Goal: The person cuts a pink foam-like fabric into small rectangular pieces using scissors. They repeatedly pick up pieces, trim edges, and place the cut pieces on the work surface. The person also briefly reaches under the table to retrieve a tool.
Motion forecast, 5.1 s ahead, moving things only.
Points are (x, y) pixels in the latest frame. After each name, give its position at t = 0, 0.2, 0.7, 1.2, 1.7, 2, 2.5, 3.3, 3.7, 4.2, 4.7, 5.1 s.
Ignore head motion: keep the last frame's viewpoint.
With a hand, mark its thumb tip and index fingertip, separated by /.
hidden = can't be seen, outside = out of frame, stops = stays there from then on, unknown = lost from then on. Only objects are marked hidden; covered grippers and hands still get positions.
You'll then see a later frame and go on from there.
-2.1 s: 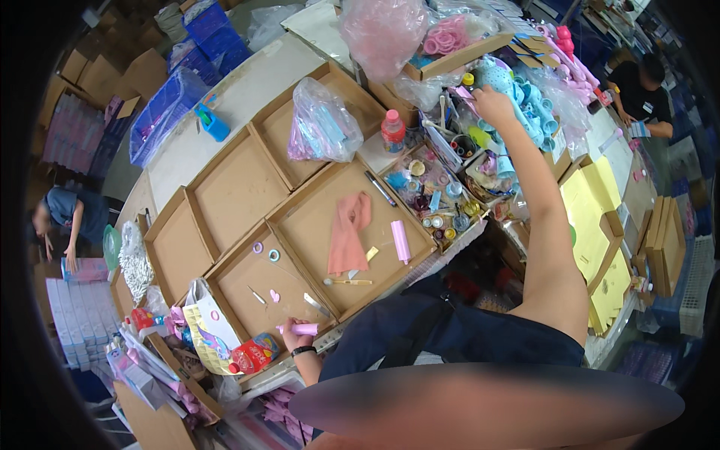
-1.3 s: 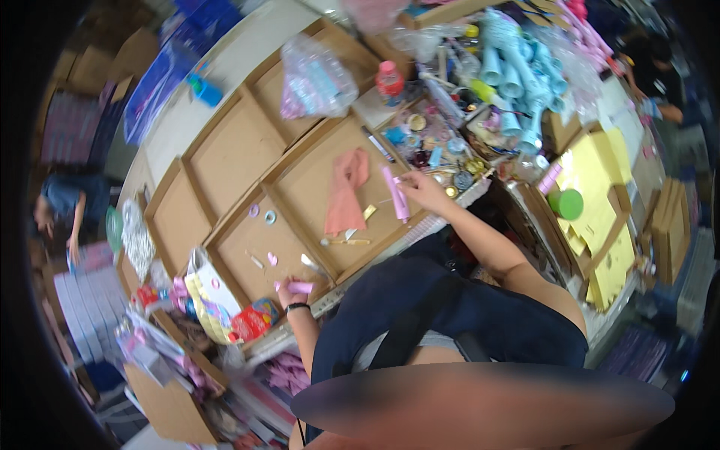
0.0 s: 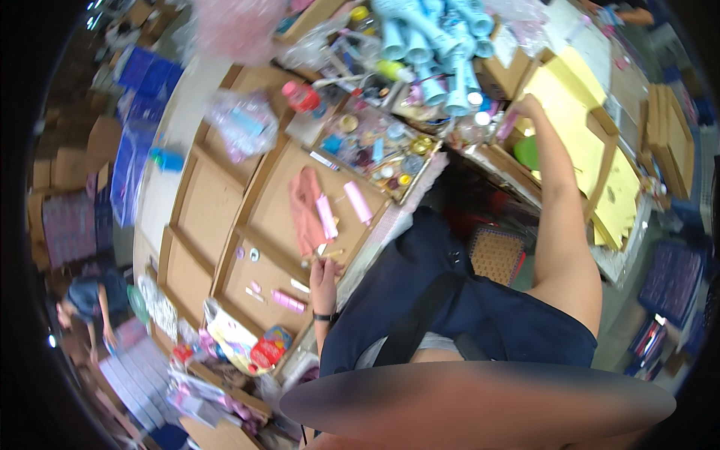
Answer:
pink plastic half-shell: (509, 123) (531, 107) (345, 197) stops
pink plastic half-shell: hidden hidden hidden hidden hidden hidden (481, 86) (441, 167) (330, 214) (335, 224) stops
pink plastic half-shell: hidden hidden hidden hidden hidden hidden hidden hidden hidden hidden (472, 82) (505, 91)
thin metal file tool: (316, 258) (309, 259) (312, 270) (340, 245) (381, 211) (391, 214) (389, 220) (397, 202) (304, 227) (338, 246) (344, 248) (347, 257)
left hand: (328, 260)/(333, 262) (325, 267)/(330, 269) (324, 277)/(329, 280) (350, 249)/(353, 253) (391, 223)/(392, 226) (398, 225)/(397, 228) (395, 231)/(393, 234) (438, 186)/(424, 194) (325, 219)/(321, 222) (354, 241)/(356, 250) (359, 247)/(360, 257) (361, 249)/(362, 259)
right hand: (515, 111)/(519, 105) (533, 92)/(536, 86) (416, 159)/(419, 153) (492, 76)/(499, 47) (493, 81)/(503, 72) (494, 115)/(492, 104) (496, 99)/(492, 97) (471, 186)/(472, 174) (479, 93)/(481, 84) (466, 95)/(474, 98) (466, 83)/(473, 90) (495, 89)/(498, 92)

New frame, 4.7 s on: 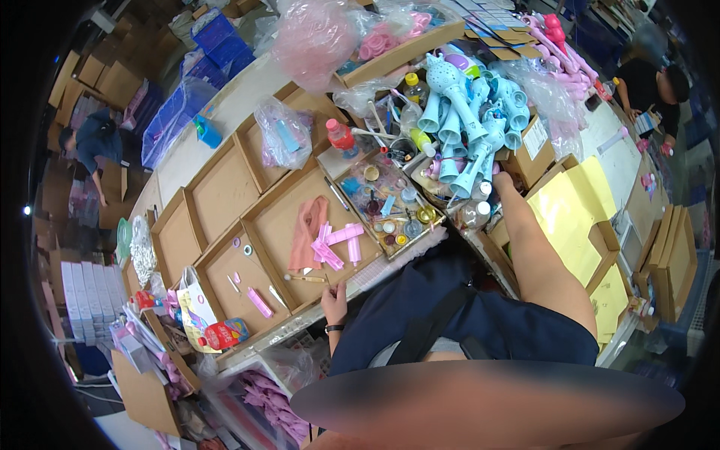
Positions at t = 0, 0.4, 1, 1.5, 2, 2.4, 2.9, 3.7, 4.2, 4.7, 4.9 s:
pink plastic half-shell: (496, 171) (520, 187) (374, 258) (318, 255) (310, 261) stops
left hand: (341, 282)/(338, 291) (342, 284)/(340, 294) (358, 248)/(367, 236) (305, 261)/(310, 259) (312, 292)/(317, 294) (310, 281)/(314, 286) (315, 269)/(318, 273) (321, 277)/(325, 283) (321, 279)/(325, 284) (321, 279)/(326, 282) (324, 277)/(329, 279)
right hand: (491, 170)/(495, 178) (512, 183)/(514, 186) (386, 270)/(387, 278) (512, 195)/(510, 192) (503, 189)/(501, 183) (493, 189)/(490, 184) (496, 191)/(492, 187) (503, 190)/(499, 187) (486, 166)/(484, 169) (485, 162)/(482, 171) (481, 166)/(481, 174)

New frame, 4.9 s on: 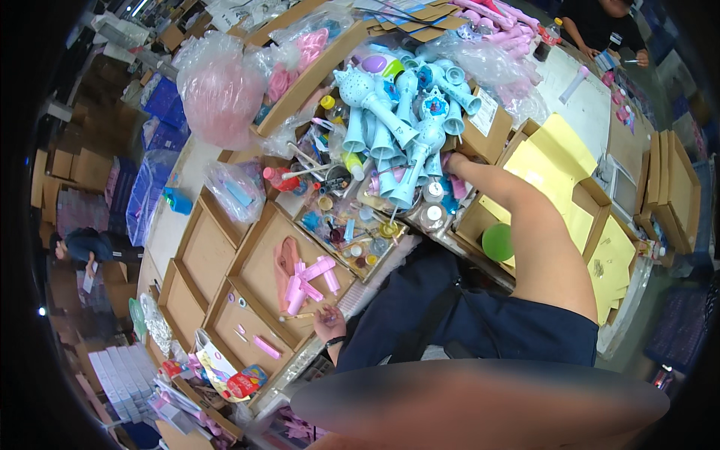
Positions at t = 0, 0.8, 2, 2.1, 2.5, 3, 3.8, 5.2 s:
pink plastic half-shell: (457, 183) (382, 214) (317, 276) (325, 268) (303, 286) (256, 350) (251, 362) (265, 355)
pink plastic half-shell: hidden (439, 232) (297, 255) stops
thin metal file tool: hidden (340, 302) hidden hidden hidden (256, 345) (259, 353) (274, 353)
left hand: (315, 311)/(320, 311) (329, 303)/(335, 304) (310, 342)/(311, 332) (297, 344)/(301, 337) (276, 343)/(279, 334) (249, 345)/(246, 331) (249, 361)/(247, 350) (264, 355)/(263, 345)
right hand: (439, 157)/(442, 165) (409, 213)/(417, 214) (321, 286)/(327, 285) (323, 272)/(338, 261) (309, 294)/(314, 284) (261, 351)/(260, 343) (266, 357)/(272, 356) (276, 350)/(284, 356)

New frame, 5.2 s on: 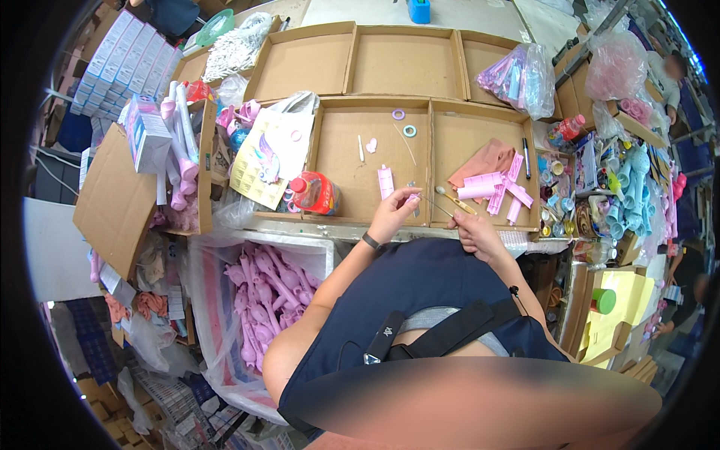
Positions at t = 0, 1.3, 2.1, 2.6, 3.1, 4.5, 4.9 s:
pink plastic half-shell: (412, 200) (424, 186) (417, 185) (418, 186) (412, 187) hidden (443, 175)
thin metal file tool: (444, 211) (454, 195) (447, 186) (448, 186) (448, 184) (442, 181) (470, 173)
left hand: (415, 199)/(419, 190) (429, 183)/(433, 175) (421, 177)/(425, 169) (423, 180)/(426, 171) (426, 179)/(430, 171) (422, 177)/(423, 172) (451, 155)/(452, 148)
right hand: (457, 212)/(450, 224) (472, 203)/(472, 202) (475, 197)/(478, 183) (471, 197)/(479, 182) (474, 194)/(479, 180) (462, 184)/(463, 178) (477, 188)/(475, 178)

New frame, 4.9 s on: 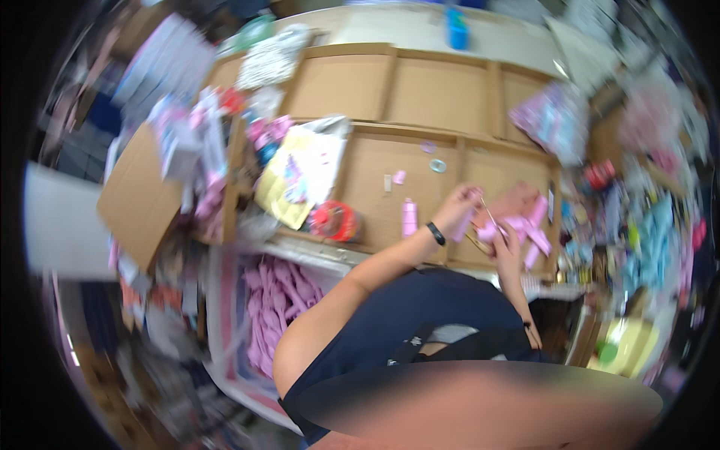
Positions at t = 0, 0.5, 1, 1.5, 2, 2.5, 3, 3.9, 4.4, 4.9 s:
pink plastic half-shell: (491, 232) (491, 232) (506, 223) (536, 219) (504, 228) (458, 239) (441, 245) (444, 247) (445, 234) (440, 235)
pink plastic half-shell: (464, 222) (394, 228) (407, 218) (405, 232) stops
thin metal file tool: (492, 217) (505, 209) (516, 213) (511, 214) (505, 216) (496, 219) (480, 248) (479, 248) (478, 248) (471, 251)
left hand: (475, 198)/(477, 190) (388, 211)/(392, 210) (417, 220)/(422, 218) (437, 234)/(441, 237) (458, 254)/(462, 244) (458, 251)/(463, 229) (448, 233)/(454, 218) (451, 234)/(457, 221) (449, 236)/(454, 222) (445, 232)/(448, 225)
right hand: (496, 234)/(496, 223) (502, 240)/(504, 222) (506, 235)/(511, 223) (523, 223)/(518, 230) (466, 255)/(471, 245) (489, 253)/(492, 237) (488, 262)/(489, 256) (486, 260)/(485, 254) (489, 256)/(482, 256) (475, 260)/(471, 257)

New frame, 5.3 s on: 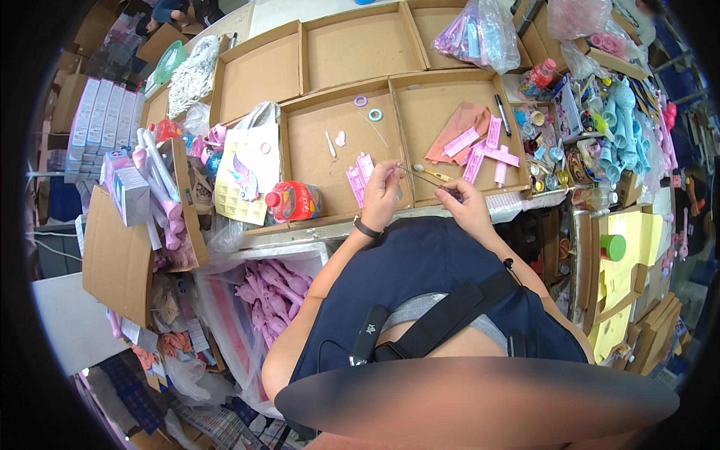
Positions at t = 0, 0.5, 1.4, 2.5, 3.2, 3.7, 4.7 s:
pink plastic half-shell: (460, 142) (460, 142) (460, 142) (460, 142) (460, 142) (460, 142) (416, 147)
thin metal file tool: (432, 183) (429, 180) (430, 161) (432, 165) (433, 166) (432, 161) (429, 124)
left hand: (396, 173)/(399, 165) (398, 171)/(401, 166) (407, 160)/(408, 156) (405, 162)/(407, 157) (404, 163)/(405, 160) (411, 156)/(411, 151) (414, 160)/(412, 150)
right hand: (441, 187)/(440, 193) (443, 186)/(445, 173) (457, 161)/(464, 145) (455, 169)/(454, 156) (451, 169)/(455, 158) (454, 165)/(451, 160) (431, 151)/(434, 141)

